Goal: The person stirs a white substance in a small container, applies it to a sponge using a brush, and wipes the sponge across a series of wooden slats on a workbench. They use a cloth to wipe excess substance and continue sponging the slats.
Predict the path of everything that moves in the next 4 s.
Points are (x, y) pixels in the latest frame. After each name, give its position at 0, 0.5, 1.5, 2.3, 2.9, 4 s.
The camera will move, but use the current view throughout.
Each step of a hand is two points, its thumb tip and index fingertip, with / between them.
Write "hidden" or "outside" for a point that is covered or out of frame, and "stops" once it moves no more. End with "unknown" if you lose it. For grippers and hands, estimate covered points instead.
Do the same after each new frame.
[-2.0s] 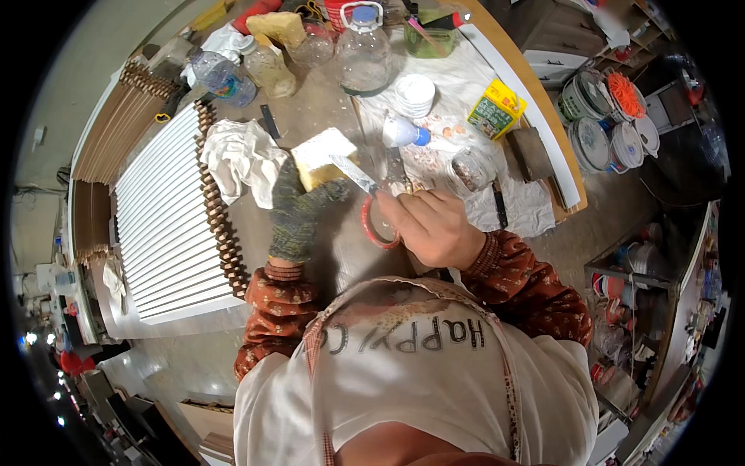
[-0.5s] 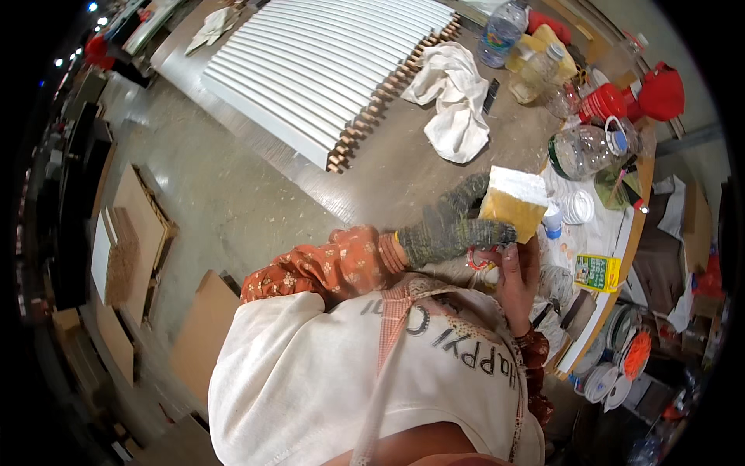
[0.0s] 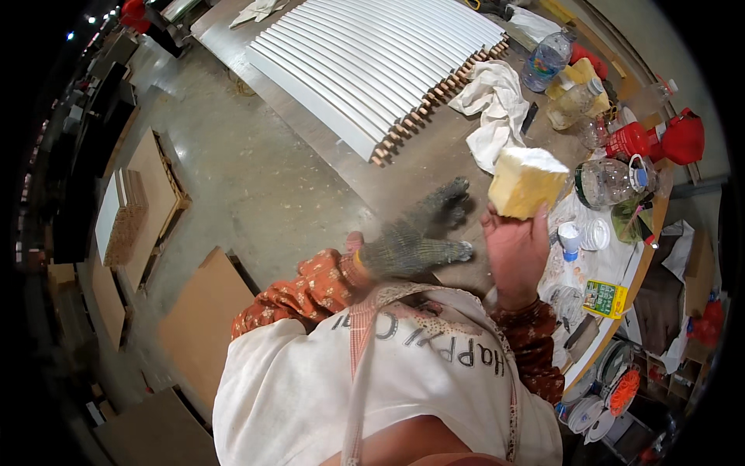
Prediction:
yellow sponge with white-coated face: (526, 183) (504, 92) (557, 133) (535, 59) (523, 62) (511, 69)
gray knit glove with yellow cuff: hidden (488, 5) (488, 5) (488, 5) (488, 5) (362, 16)
left hand: (462, 249)/(463, 189) (280, 161)/(277, 135) (265, 47)/(266, 28) outside (461, 2)/outside (313, 37)/(341, 34)
right hand: (542, 205)/(519, 181) (521, 105)/(517, 88) (564, 142)/(564, 136) (541, 62)/(543, 67) (533, 67)/(537, 68) (507, 72)/(535, 76)

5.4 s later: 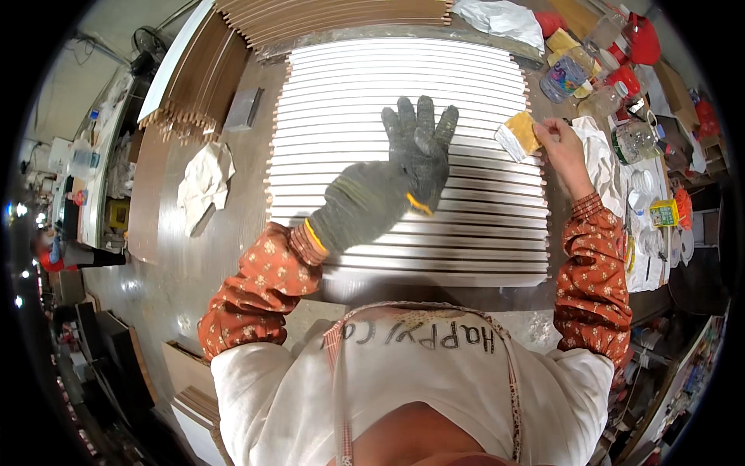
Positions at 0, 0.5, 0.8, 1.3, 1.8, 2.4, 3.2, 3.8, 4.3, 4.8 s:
gray knit glove with yellow cuff: (419, 154) (386, 177) (312, 146) (260, 152) (271, 121) (302, 62) hidden hidden hidden hidden
left hand: (403, 211)/(409, 181) (419, 196)/(398, 147) (329, 159)/(316, 136) (307, 153)/(267, 125) (342, 121)/(327, 77) (385, 125)/(378, 75) (337, 144)/(364, 105) (366, 210)/(370, 194) (390, 89)/(386, 65) (302, 58)/(294, 54)
right hand: (536, 121)/(540, 121) (421, 181)/(419, 159) (359, 144)/(342, 135) (307, 144)/(311, 148) (321, 94)/(303, 97) (300, 59)/(280, 71) (354, 70)/(281, 103) (395, 218)/(353, 226) (530, 120)/(549, 108) (526, 138)/(539, 117)

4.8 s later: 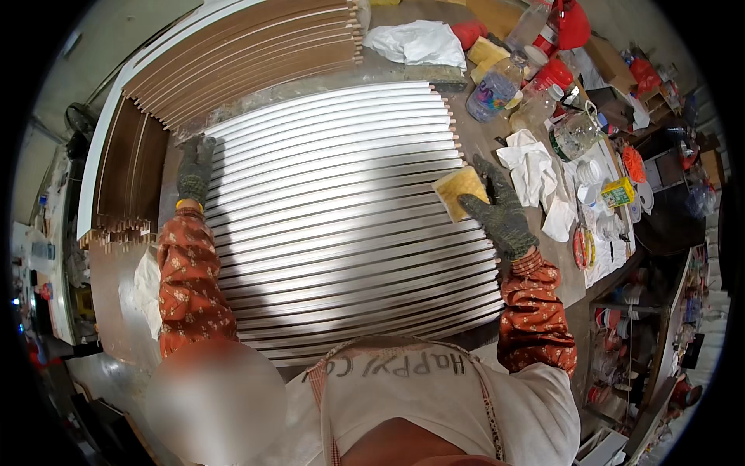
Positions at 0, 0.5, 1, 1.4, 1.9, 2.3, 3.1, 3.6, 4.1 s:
yellow sponge with white-coated face: (461, 192) (495, 100) (463, 96) (478, 95) (452, 79) (460, 82) (459, 114) (480, 124) (496, 149)
left hand: (209, 145)/(201, 138) (218, 135)/(207, 133) (216, 142)/(211, 130) (214, 145)/(210, 130) (232, 142)/(228, 121) (233, 143)/(231, 119) (232, 140)/(230, 116) (217, 160)/(207, 140) (215, 170)/(203, 152)
right hand: (463, 195)/(474, 161) (510, 106)/(495, 98) (480, 95)/(470, 88) (492, 97)/(486, 88) (443, 87)/(459, 70) (452, 89)/(471, 65) (446, 127)/(467, 94) (467, 134)/(487, 108) (475, 151)/(498, 125)

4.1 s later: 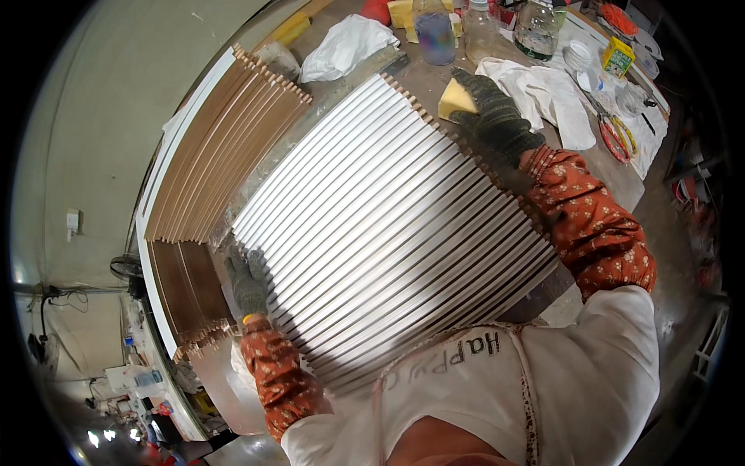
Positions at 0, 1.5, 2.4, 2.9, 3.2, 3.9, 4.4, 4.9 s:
yellow sponge with white-coated face: (456, 100) (508, 159) (501, 177) (523, 197) (538, 205) (545, 199) (542, 272) (572, 239)
left hand: (253, 257)/(237, 248) (311, 302)/(288, 279) (418, 353)/(394, 317) unknown
right hand: (446, 113)/(451, 73) (499, 173)/(502, 126) (500, 188)/(491, 156) (530, 200)/(537, 157) (531, 218)/(541, 174) (540, 210)/(552, 168) (546, 281)/(561, 248) (567, 247)/(584, 211)

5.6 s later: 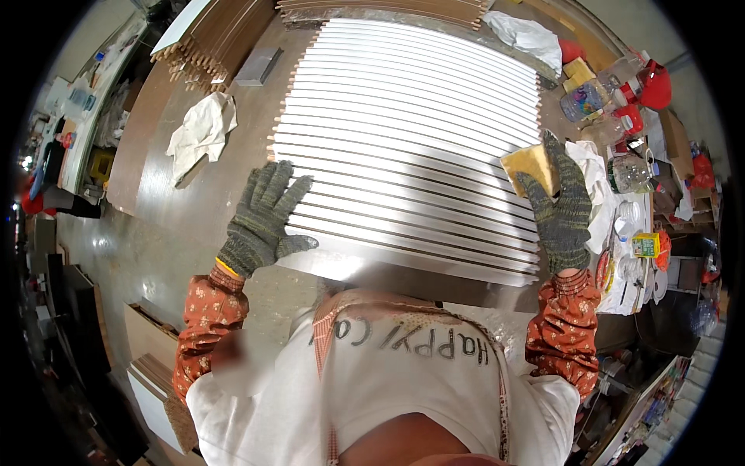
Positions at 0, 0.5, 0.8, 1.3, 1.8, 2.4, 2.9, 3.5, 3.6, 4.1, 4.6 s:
yellow sponge with white-coated face: (529, 169) (546, 179) (422, 146) (504, 175) (420, 171) (529, 248) (335, 197) (272, 226) (306, 228) (562, 272) (342, 250)
left hand: (312, 243)/(306, 180) (301, 237)/(295, 185) (298, 235)/(287, 184) (287, 237)/(271, 185) (287, 232)/(272, 189) (287, 234)/(276, 194) (282, 229)/(277, 198) (281, 223)/(276, 198) (280, 223)/(276, 199) (276, 223)/(266, 197) (284, 224)/(274, 195)
right hand: (528, 177)/(549, 142) (539, 175)/(570, 170) (408, 145)/(448, 124) (494, 169)/(525, 160) (409, 172)/(441, 150) (523, 240)/(554, 244) (335, 203)/(350, 173) (298, 222)/(297, 183) (313, 231)/(303, 192) (556, 276)/(590, 267) (332, 252)/(353, 230)

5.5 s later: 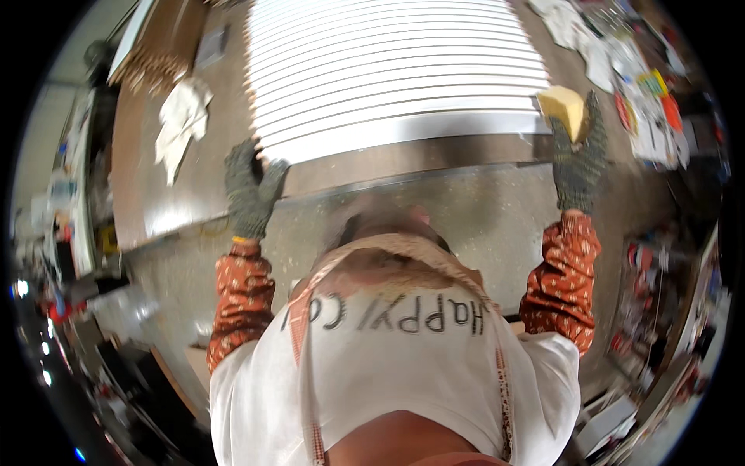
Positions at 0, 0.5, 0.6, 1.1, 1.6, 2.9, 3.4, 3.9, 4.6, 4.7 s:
yellow sponge with white-coated face: (561, 111) (456, 104) (414, 104) (237, 118) (547, 58) (612, 58) (359, 12) (593, 35) (256, 25) (264, 18)
left hand: (282, 164)/(259, 142) (280, 166)/(255, 158) (283, 163)/(254, 154) (283, 163)/(254, 154) (279, 169)/(252, 157) (347, 167)/(340, 146) (315, 123)/(307, 103) (324, 117)/(323, 97) stops
right hand: (560, 118)/(592, 99) (477, 115)/(458, 74) (434, 113)/(403, 75) (258, 131)/(219, 120) (551, 70)/(549, 34) (610, 56)/(627, 46) (358, 34)/outside (591, 34)/(604, 18) (277, 26)/outside (283, 22)/outside

